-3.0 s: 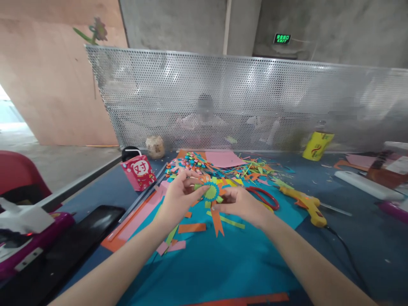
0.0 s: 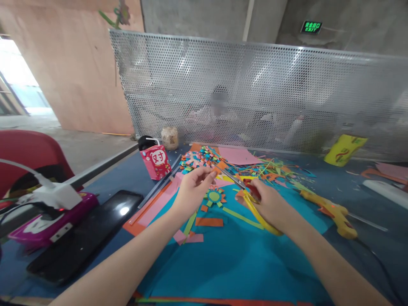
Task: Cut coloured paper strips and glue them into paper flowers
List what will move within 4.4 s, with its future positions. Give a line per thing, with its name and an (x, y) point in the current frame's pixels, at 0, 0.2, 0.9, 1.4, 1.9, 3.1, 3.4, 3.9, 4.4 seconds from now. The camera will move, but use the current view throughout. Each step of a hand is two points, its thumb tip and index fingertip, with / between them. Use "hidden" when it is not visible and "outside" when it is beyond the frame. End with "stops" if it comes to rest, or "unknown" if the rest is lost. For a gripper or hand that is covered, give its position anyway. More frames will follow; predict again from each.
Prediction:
green and blue paper flower: (214, 197) (214, 197) (214, 197) (214, 197) (208, 198) (200, 195) (202, 197) (204, 197) (215, 195)
notched orange paper ribbon: (217, 169) (218, 169) (201, 170) hidden hidden hidden hidden (203, 216) (188, 210)
scissors with red and yellow handles: (250, 194) (251, 194) (267, 201) stops
left hand: (216, 173)/(217, 178) (216, 173)/(217, 178) (202, 175)/(205, 170) (200, 205)/(206, 192) (193, 201)/(197, 192) (200, 202)/(204, 185) (200, 203)/(202, 182) (200, 211)/(203, 186) (193, 235)/(195, 197)
right hand: (239, 198)/(245, 194) (239, 197)/(247, 196) (261, 199)/(274, 199) (230, 200)/(225, 192) (220, 201)/(213, 197) (209, 200)/(209, 194) (206, 205)/(212, 200) (214, 212)/(204, 201) (204, 212)/(195, 211)

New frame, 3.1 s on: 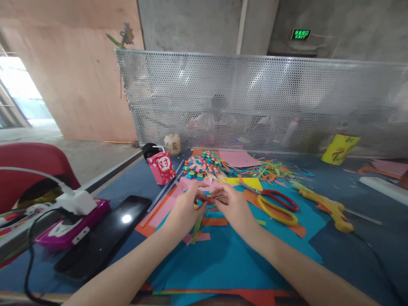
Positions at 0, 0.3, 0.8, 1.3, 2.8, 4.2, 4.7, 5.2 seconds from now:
green and blue paper flower: (205, 196) (207, 198) (210, 199) (221, 198) stops
notched orange paper ribbon: hidden hidden (209, 216) (194, 211) (197, 211) (191, 212) (190, 204) (202, 196)
yellow hot glue gun: (330, 207) (330, 207) (330, 207) (330, 207) (330, 207) (330, 207) (324, 203) (346, 168)
left hand: (206, 203)/(209, 187) (206, 204)/(207, 184) (206, 211)/(208, 188) (201, 233)/(201, 198) (199, 222)/(195, 192) (201, 201)/(204, 189) (193, 212)/(197, 204) (206, 191)/(205, 195)
right hand: (214, 200)/(214, 195) (211, 205)/(217, 200) (219, 212)/(209, 201) (210, 212)/(201, 211) (207, 226)/(206, 217) (298, 174)/(302, 176) (318, 206)/(328, 217) (339, 188)/(345, 184)

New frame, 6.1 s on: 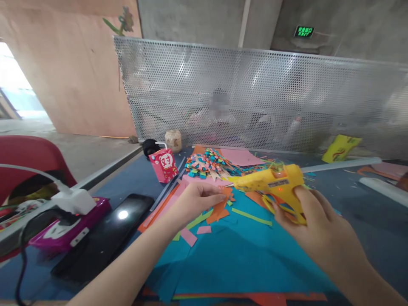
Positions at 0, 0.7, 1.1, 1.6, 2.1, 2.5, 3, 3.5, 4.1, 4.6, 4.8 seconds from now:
green and blue paper flower: (228, 202) (228, 202) (228, 202) (228, 202) (228, 202) (226, 196) (230, 192) (228, 179) (223, 175) (216, 173) (216, 172)
notched orange paper ribbon: (221, 204) (223, 206) (220, 205) (222, 203) (219, 191) (217, 192) (222, 194) (225, 195) (241, 180) (242, 186) (237, 189)
yellow hot glue gun: (275, 184) (279, 184) (283, 187) (306, 177) (332, 198) (354, 207) stops
left hand: (227, 197)/(225, 206) (229, 200)/(229, 206) (227, 196)/(221, 210) (228, 197)/(226, 207) (221, 186)/(222, 188) (221, 187)/(220, 189) (223, 188)/(222, 189) (225, 189)/(225, 188) (221, 183)/(219, 178) (215, 176)/(211, 177) (212, 175)/(208, 178)
right hand: (281, 204)/(289, 190) (284, 202)/(294, 191) (290, 205)/(298, 193) (302, 197)/(316, 184) (323, 193)/(336, 204) (228, 199)/(229, 186) (233, 188)/(230, 178) (236, 179)/(235, 177) (242, 177)/(243, 177) (243, 180)/(243, 181) (237, 184)/(238, 184)

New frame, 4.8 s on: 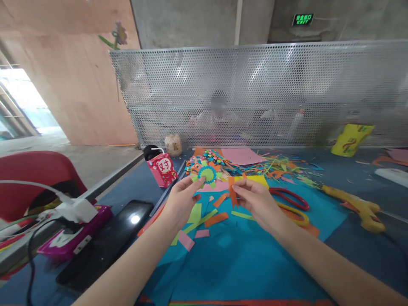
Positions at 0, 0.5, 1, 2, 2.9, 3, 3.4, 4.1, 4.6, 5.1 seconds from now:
green and blue paper flower: (207, 176) (219, 182) (219, 183) (225, 186) (226, 184) (226, 184) (228, 183) (228, 184) (221, 182) (222, 184)
notched orange paper ribbon: (232, 191) (231, 203) (229, 205) (233, 210) (233, 208) (234, 208) (236, 206) (236, 205) (234, 202) (232, 202)
left hand: (206, 178)/(202, 181) (215, 184)/(211, 186) (215, 185)/(213, 184) (220, 190)/(217, 186) (223, 188)/(221, 183) (222, 188)/(219, 183) (220, 188)/(217, 190) (219, 189)/(215, 193) (216, 185)/(209, 194) (216, 186)/(212, 194)
right hand: (233, 186)/(235, 186) (227, 196)/(227, 192) (224, 198)/(223, 193) (227, 195)/(226, 195) (227, 195)/(228, 196) (227, 195)/(227, 195) (228, 191)/(228, 192) (230, 191)/(224, 190) (230, 187)/(224, 188) (228, 191)/(223, 191)

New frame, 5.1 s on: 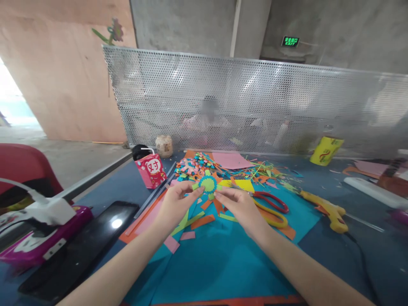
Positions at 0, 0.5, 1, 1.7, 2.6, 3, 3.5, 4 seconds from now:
green and blue paper flower: (208, 185) (209, 186) (210, 188) (211, 187) (209, 186) (212, 196) (209, 187) (208, 185)
notched orange paper ribbon: (218, 205) (220, 206) (219, 210) (219, 210) (220, 205) (216, 218) (216, 208) (215, 204)
left hand: (204, 189)/(199, 196) (205, 190)/(202, 195) (205, 192)/(202, 198) (207, 192)/(203, 199) (205, 190)/(201, 197) (208, 197)/(203, 205) (204, 190)/(200, 197) (203, 188)/(201, 196)
right hand: (215, 194)/(210, 194) (216, 192)/(211, 190) (215, 195)/(211, 196) (216, 193)/(212, 192) (222, 185)/(219, 186) (250, 166)/(250, 167) (222, 208)/(217, 207) (230, 189)/(222, 179)

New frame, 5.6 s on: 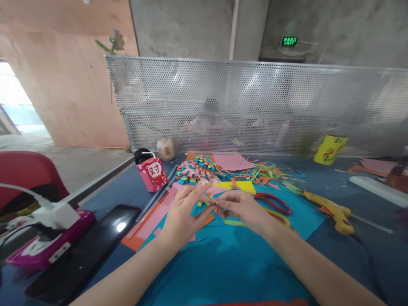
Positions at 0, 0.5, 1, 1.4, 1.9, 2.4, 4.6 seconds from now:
left hand: (210, 206)/(213, 185) (210, 206)/(211, 186) (207, 202)/(209, 181) (203, 198)/(205, 190) (198, 190)/(195, 179) (212, 209)/(213, 188) unknown
right hand: (218, 201)/(215, 206) (215, 202)/(215, 208) (215, 204)/(210, 205) (216, 204)/(207, 200) (216, 212)/(204, 200) (212, 217)/(208, 212) (245, 178)/(240, 181)

